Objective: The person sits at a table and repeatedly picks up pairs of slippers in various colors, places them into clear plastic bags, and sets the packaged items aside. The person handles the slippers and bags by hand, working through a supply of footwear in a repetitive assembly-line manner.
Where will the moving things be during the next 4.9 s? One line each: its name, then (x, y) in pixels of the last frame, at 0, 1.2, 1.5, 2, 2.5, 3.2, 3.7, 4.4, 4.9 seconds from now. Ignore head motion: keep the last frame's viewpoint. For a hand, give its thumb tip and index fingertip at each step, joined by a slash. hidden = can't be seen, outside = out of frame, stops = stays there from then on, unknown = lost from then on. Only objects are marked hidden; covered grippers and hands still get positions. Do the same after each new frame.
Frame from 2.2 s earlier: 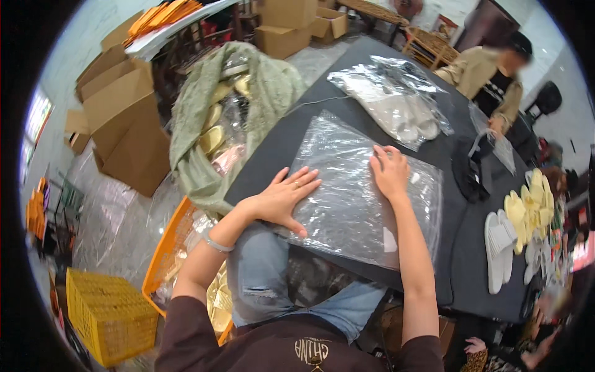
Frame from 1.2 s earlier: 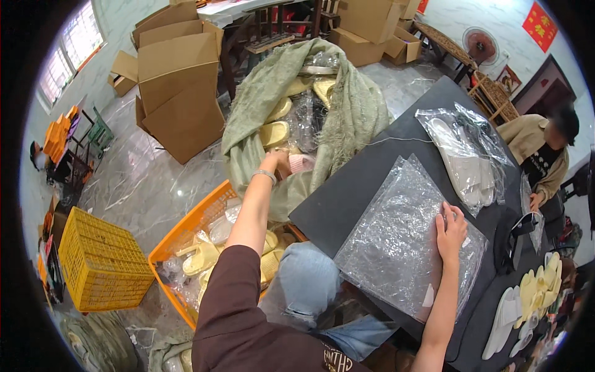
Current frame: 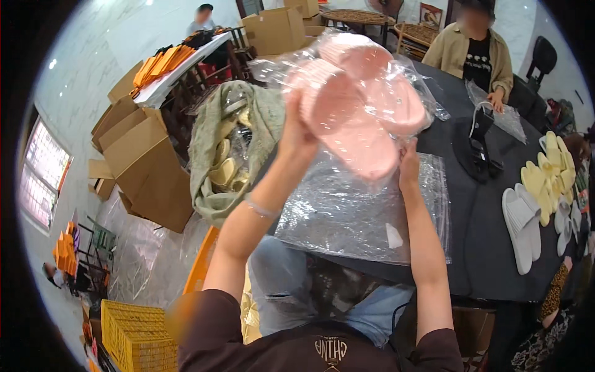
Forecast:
pair of pink slippers: (355, 100) (387, 141) (395, 141) (392, 139) (390, 139) (382, 140) (380, 149) (381, 145) (382, 144)
clear plastic bag: (346, 99) (390, 145) (397, 143) (394, 143) (392, 144) (381, 144) (380, 153) (382, 150) (384, 147)
bagged pair of yellow slippers: (223, 166) (223, 166) (223, 166) (233, 161) (229, 152) (249, 46) (379, 85) stops
left hand: (302, 89)/(319, 87) (239, 179)/(242, 180) (237, 169)/(248, 171) (235, 171)/(242, 177) (237, 163)/(242, 161) (273, 75)/(272, 67) (406, 115)/(406, 123) (278, 159)/(284, 160) (231, 185)/(219, 181)
right hand: (421, 140)/(405, 136) (410, 153)/(408, 166) (418, 155)/(414, 169) (411, 152)/(407, 166) (413, 155)/(408, 168) (393, 150)/(394, 158) (389, 149)/(393, 159) (410, 142)/(408, 148) (404, 150)/(403, 159)

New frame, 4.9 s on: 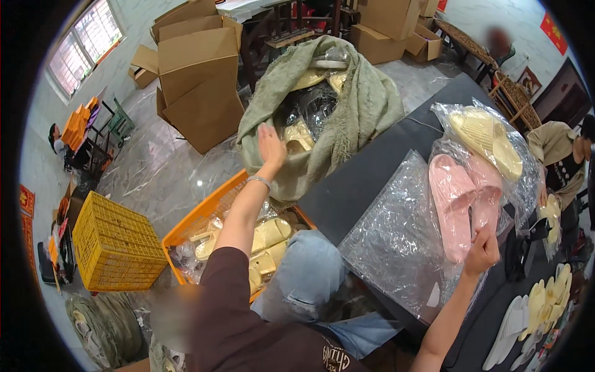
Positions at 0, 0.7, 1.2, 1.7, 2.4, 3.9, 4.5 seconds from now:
green woven sack: (316, 116) (307, 118) (302, 125) (303, 126) (303, 125) (270, 164) (277, 163)
left hand: (281, 143)/(271, 132) (265, 215)/(270, 212) (270, 213)/(272, 202) (304, 247)/(303, 249) (293, 262)/(295, 257) (188, 177)/(193, 170) (231, 222)/(236, 217)
right hand: (486, 226)/(478, 231) (487, 225)/(478, 229) (486, 223)/(477, 228) (492, 229)/(483, 229) (246, 211)/(268, 183) (259, 284)/(254, 256) (347, 90)/(356, 68)

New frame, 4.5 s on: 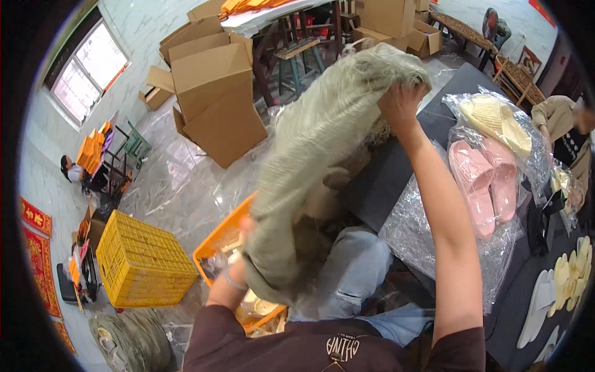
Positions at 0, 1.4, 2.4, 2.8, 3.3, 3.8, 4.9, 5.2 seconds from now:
pair of pink slippers: (482, 182) (482, 182) (483, 184) (502, 232) (469, 234) stops
clear plastic bag: (482, 188) (482, 188) (483, 190) (505, 232) (474, 237) (477, 238) (475, 240) (471, 238)
green woven sack: (316, 163) (324, 148) (351, 147) stops
left hand: (270, 225)/(274, 220) (295, 109)/(288, 105) (418, 249)/(421, 228) (418, 246)/(421, 226) (432, 238)/(425, 222) (408, 221)/(409, 214) (396, 229)/(399, 225) (398, 232)/(401, 227)
right hand: (372, 92)/(378, 72) (401, 136)/(400, 133) (504, 195)/(499, 186) (549, 223)/(555, 190) (518, 247)/(520, 230) (543, 252)/(537, 249) (512, 298)/(511, 299) (519, 280)/(514, 281)

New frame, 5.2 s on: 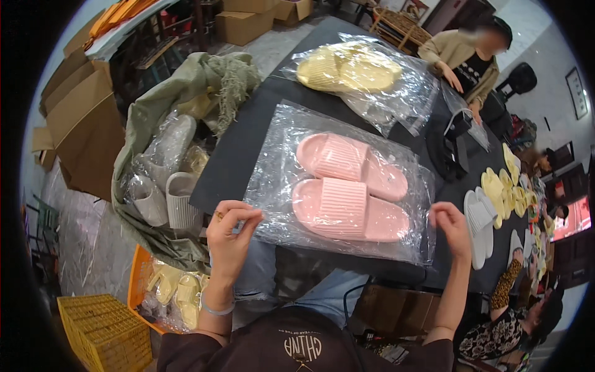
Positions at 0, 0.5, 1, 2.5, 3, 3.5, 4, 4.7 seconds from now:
pair of pink slippers: (350, 188) (350, 188) (353, 175) (467, 183) (282, 177) (373, 189) (447, 211) (464, 235)
clear plastic bag: (357, 191) (356, 190) (355, 177) (334, 182) stops
left hand: (257, 218)/(255, 213) (262, 220)/(260, 215) (261, 233)/(260, 232) (285, 124)/(276, 113) (268, 175)/(276, 166) unknown
right hand: (438, 215)/(432, 218) (402, 201)/(399, 196) (362, 173)/(363, 156) (509, 192)/(505, 174) (286, 162)/(291, 157) (382, 176)/(387, 174) (459, 190)/(451, 179) (477, 235)/(475, 231)

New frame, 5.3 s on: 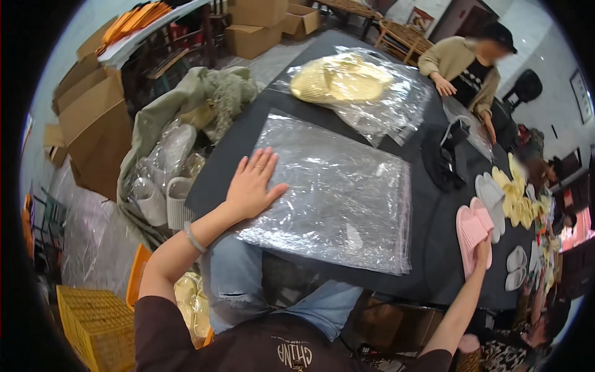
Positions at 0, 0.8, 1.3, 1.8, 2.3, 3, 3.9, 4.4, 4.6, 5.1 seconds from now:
bagged pair of light gray slippers: (165, 202) (165, 202) (169, 202) (151, 203) (149, 180) (316, 190) stops
left hand: (283, 188)/(272, 155) (177, 242)/(172, 240) (180, 227)/(168, 224) (149, 233)/(142, 231) (127, 205)/(125, 196) (331, 202)/(316, 177) (351, 266)/(374, 247) (359, 270)/(386, 253) (360, 278)/(384, 259) (300, 249)/(289, 241)
right hand: (481, 233)/(487, 229) (374, 265)/(372, 250) (388, 269)/(380, 262) (383, 268)/(375, 261) (301, 288)/(323, 224) (376, 234)/(383, 210) (343, 275)/(359, 238) (344, 280)/(367, 239) (353, 280)/(372, 246) (413, 321)/(411, 318)

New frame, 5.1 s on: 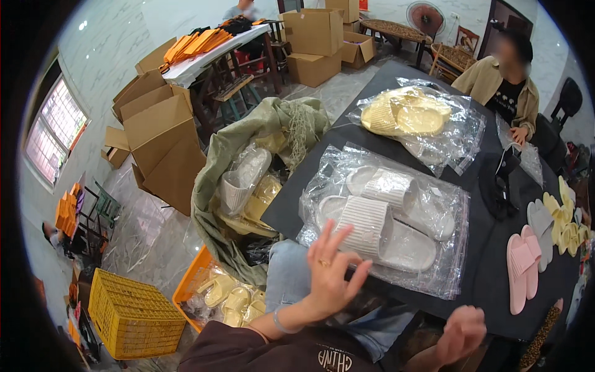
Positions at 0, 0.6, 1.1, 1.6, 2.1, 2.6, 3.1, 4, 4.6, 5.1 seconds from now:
bagged pair of light gray slippers: (384, 216) (384, 216) (384, 216) (384, 216) (374, 214) (408, 196) (407, 217) (404, 221) stops
left hand: (367, 266)/(359, 258) (320, 232)/(301, 213) (307, 204)/(293, 215) (308, 208)/(296, 219) (312, 218)/(311, 222) (312, 240)/(315, 246) (318, 247)/(308, 228) (325, 247)/(323, 226) stops
right hand: (458, 333)/(456, 329) outside outside (425, 248)/(427, 227) (384, 218)/(389, 205) (427, 206)/(428, 192) (419, 222)/(420, 209) (414, 222)/(420, 209) (415, 222)/(420, 211) (412, 225)/(421, 204)

